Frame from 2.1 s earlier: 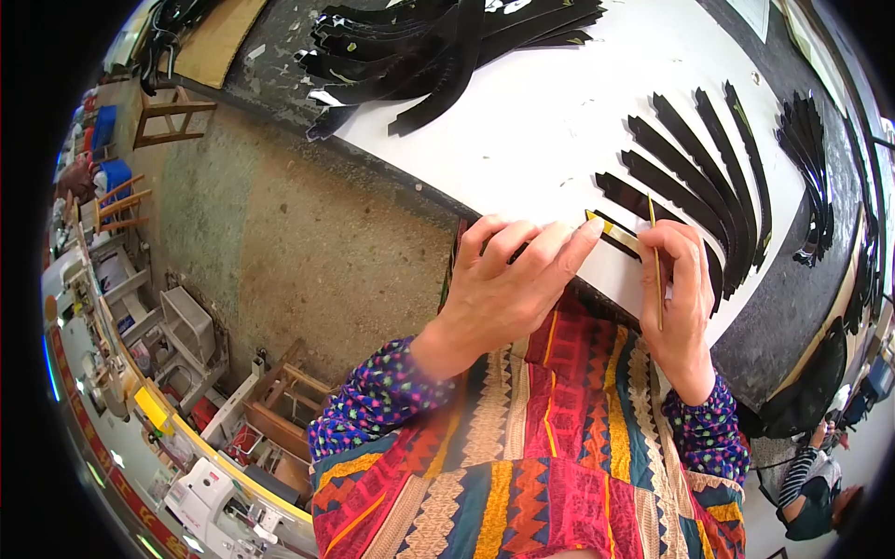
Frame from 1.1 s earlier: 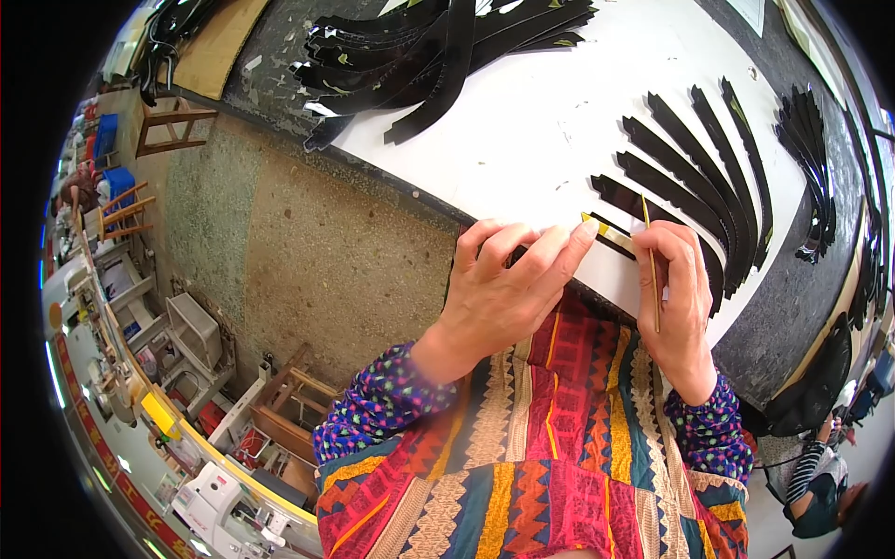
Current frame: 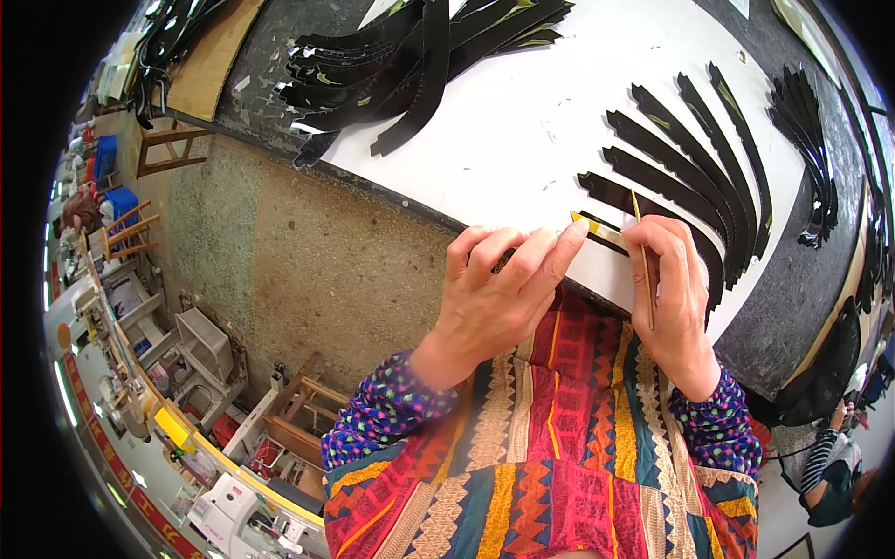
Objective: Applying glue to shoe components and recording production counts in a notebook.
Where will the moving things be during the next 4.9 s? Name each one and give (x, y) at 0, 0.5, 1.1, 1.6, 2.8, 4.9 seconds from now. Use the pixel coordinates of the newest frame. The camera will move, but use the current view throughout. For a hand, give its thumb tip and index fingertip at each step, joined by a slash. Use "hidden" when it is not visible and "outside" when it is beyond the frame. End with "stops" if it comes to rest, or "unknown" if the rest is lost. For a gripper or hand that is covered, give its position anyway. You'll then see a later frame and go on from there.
flat yellow-tipped blade tool: (604, 232) (604, 233) (604, 232) (612, 235) (606, 231) (742, 263)
thin wooden stick: (645, 260) (643, 260) (645, 260) (668, 279) (667, 262) (745, 302)
right hand: (635, 252)/(635, 228) (631, 252)/(634, 229) (634, 251)/(636, 230) (654, 270)/(657, 255) (622, 243)/(619, 239) (740, 286)/(748, 285)

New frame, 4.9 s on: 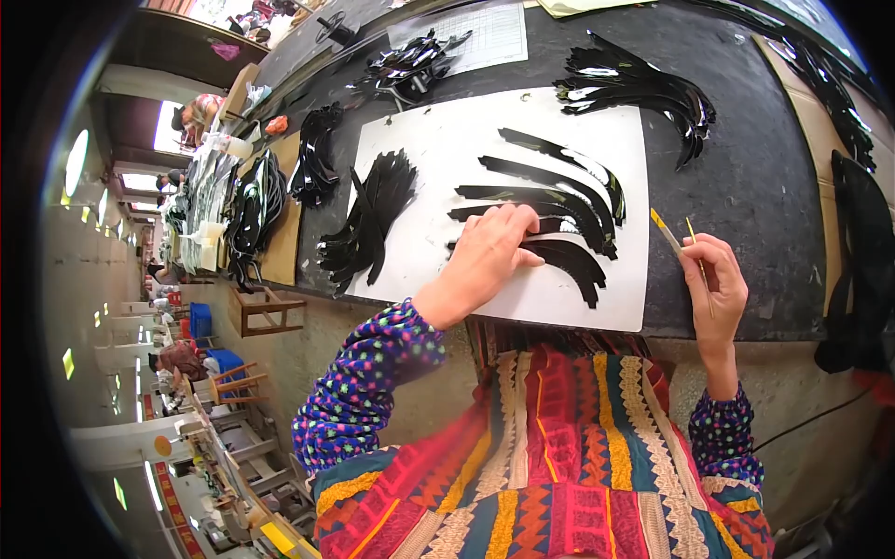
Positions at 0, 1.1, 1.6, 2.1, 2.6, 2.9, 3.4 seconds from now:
bunch of curved black strips: (552, 210) (589, 193) (590, 190) (672, 102) stops
single curved black strip: hidden hidden hidden (579, 206) (574, 229) hidden hidden
flat yellow-tipped blade tool: (668, 235) (668, 249) (666, 254) (667, 258) (654, 253) (661, 253) (744, 143)
thin wooden stick: (701, 266) (699, 268) (697, 270) (696, 272) (684, 274) (687, 277) (762, 167)
left hand: (537, 255)/(528, 241) (549, 193)/(566, 160) (545, 197)/(557, 162) (630, 113)/(640, 84) (551, 217)/(555, 194) (615, 126)/(631, 95) (568, 48)/(559, 36)
right hand: (685, 255)/(689, 248) (686, 272)/(690, 265) (684, 276)/(689, 269) (685, 280)/(687, 274) (675, 281)/(678, 272) (678, 281)/(682, 272) (755, 167)/(755, 158)

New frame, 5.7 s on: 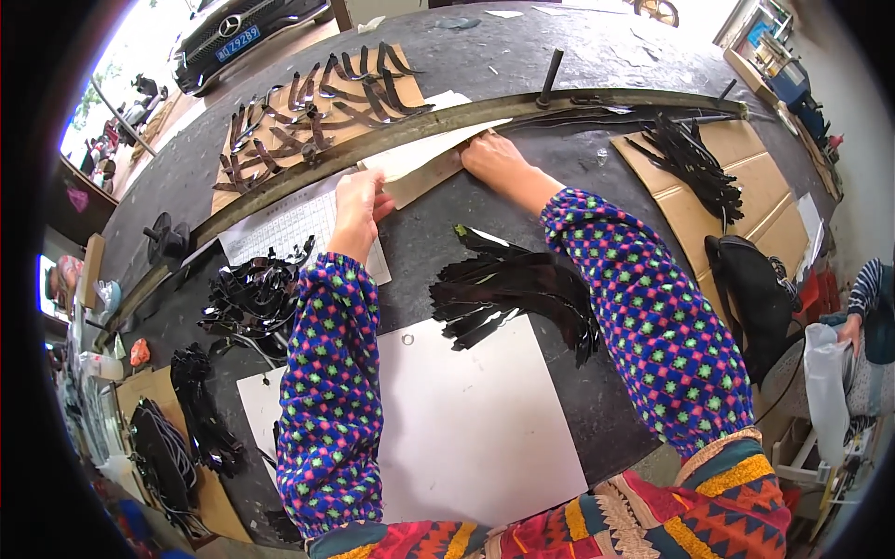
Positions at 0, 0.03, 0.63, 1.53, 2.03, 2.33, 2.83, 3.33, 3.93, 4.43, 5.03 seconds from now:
grid-paper notebook: (427, 157) (425, 158) (422, 171) (404, 185) (402, 356) (406, 419) (406, 419) (406, 419) (406, 419) (408, 421) (459, 453)
red pencil with eraser: hidden hidden (571, 212) (478, 177) (575, 295) (598, 372) (563, 400) (532, 444) (546, 423) (555, 420) (542, 404)
left hand: (378, 175)/(378, 175) (378, 175)/(379, 176) (369, 214)/(362, 193) (349, 223)/(329, 205) (313, 401)/(312, 387) (543, 490)/(543, 468) (481, 488)/(478, 472) (478, 483)/(475, 469) (474, 489)/(471, 473) (474, 491)/(467, 471) (514, 526)/(521, 510)
right hand: (473, 164)/(474, 159) (474, 164)/(475, 159) (602, 214)/(602, 210) (464, 137)/(467, 123) (496, 256)/(507, 242) (508, 353)/(496, 354) (522, 386)/(496, 377) (494, 446)/(481, 436) (496, 419)/(478, 410) (504, 428)/(499, 421) (479, 395)/(479, 391)

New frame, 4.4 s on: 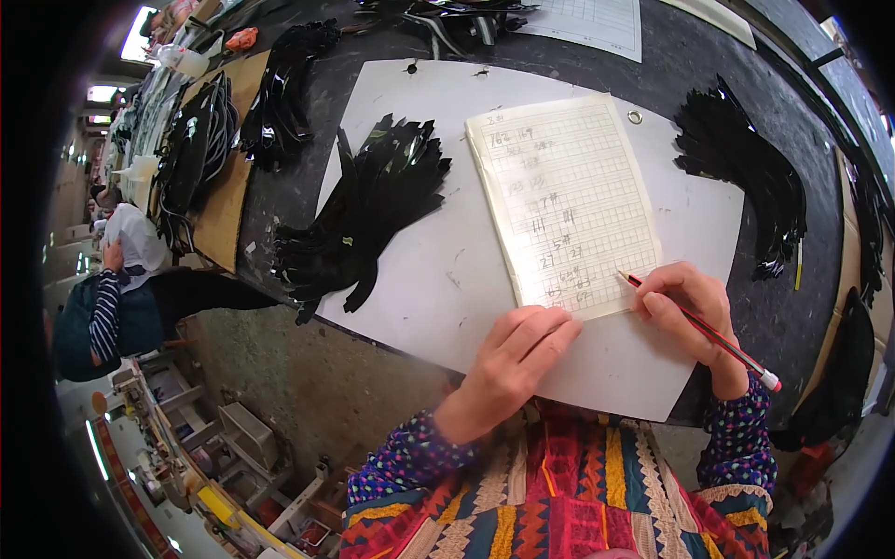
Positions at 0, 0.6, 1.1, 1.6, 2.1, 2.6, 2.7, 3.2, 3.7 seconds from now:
grid-paper notebook: (566, 210) (591, 291) (600, 294) (608, 304) (602, 300) (586, 285) stops
red pencil with eraser: (703, 328) (725, 295) (714, 288) (715, 281) (717, 278) (697, 253) (696, 255) (691, 248) (688, 250)
left hand: (555, 352)/(574, 321) (553, 424)/(586, 409) (561, 396)/(576, 390) (570, 370)/(569, 367) (605, 276)/(603, 236) (594, 302)/(599, 262) (595, 303)/(599, 266) (592, 308)/(592, 272) (585, 305)/(590, 281)
right hand: (646, 299)/(643, 289) (671, 235)/(665, 236) (650, 228)/(652, 227) (648, 225)/(650, 227) (647, 220)/(653, 233) (613, 202)/(633, 227) stops

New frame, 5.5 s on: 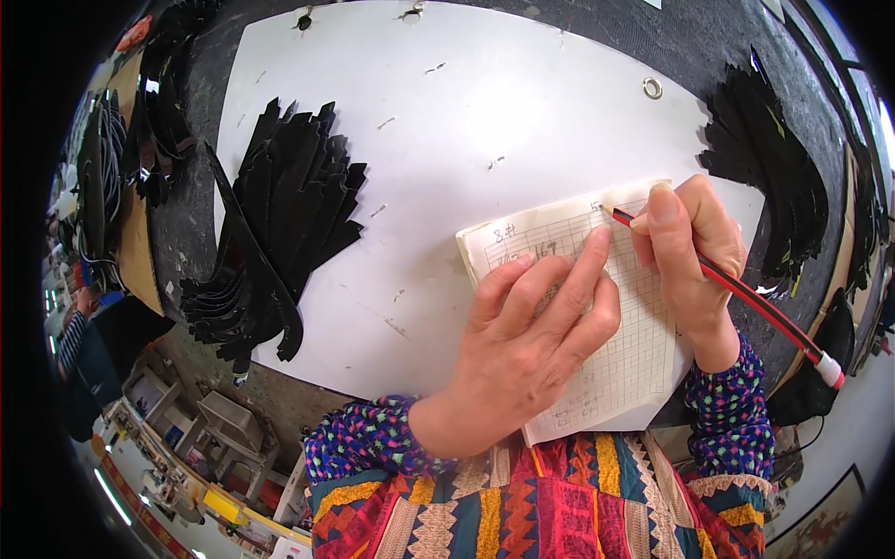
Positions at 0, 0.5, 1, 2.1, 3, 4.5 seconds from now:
red pencil with eraser: (731, 285) (736, 286) (735, 292) (753, 290) (732, 316) (742, 303)
right hand: (638, 193)/(659, 238) (644, 187)/(662, 235) (650, 191)/(665, 238) (676, 187)/(674, 236) (640, 215)/(660, 255) (674, 202)/(666, 250)

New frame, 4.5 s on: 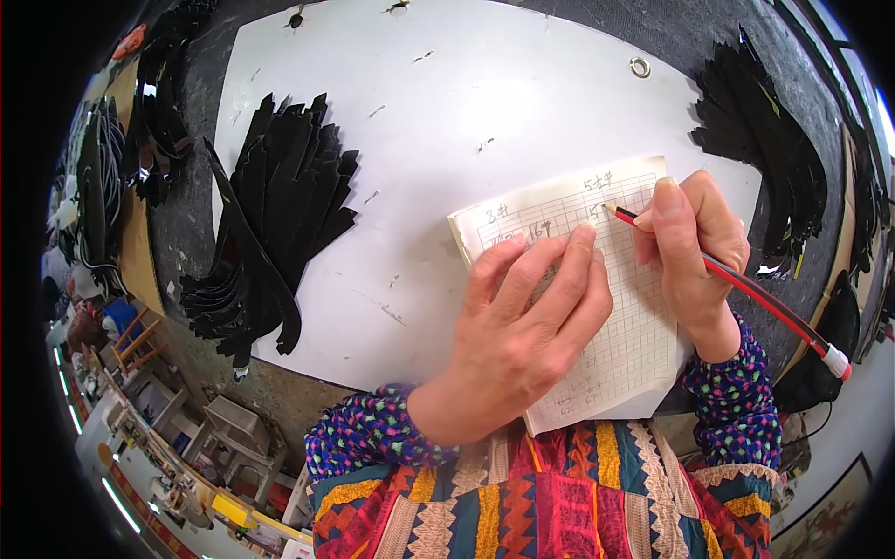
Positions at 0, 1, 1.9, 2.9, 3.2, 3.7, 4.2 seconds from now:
red pencil with eraser: (737, 281) (754, 277) (748, 274) (758, 279) (761, 252) (674, 267) (678, 280)
right hand: (661, 180)/(656, 230) (683, 178)/(675, 224) (669, 172)/(667, 222) (661, 179)/(680, 223) (663, 167)/(675, 215) (627, 190)/(628, 166) (627, 211)/(631, 188)

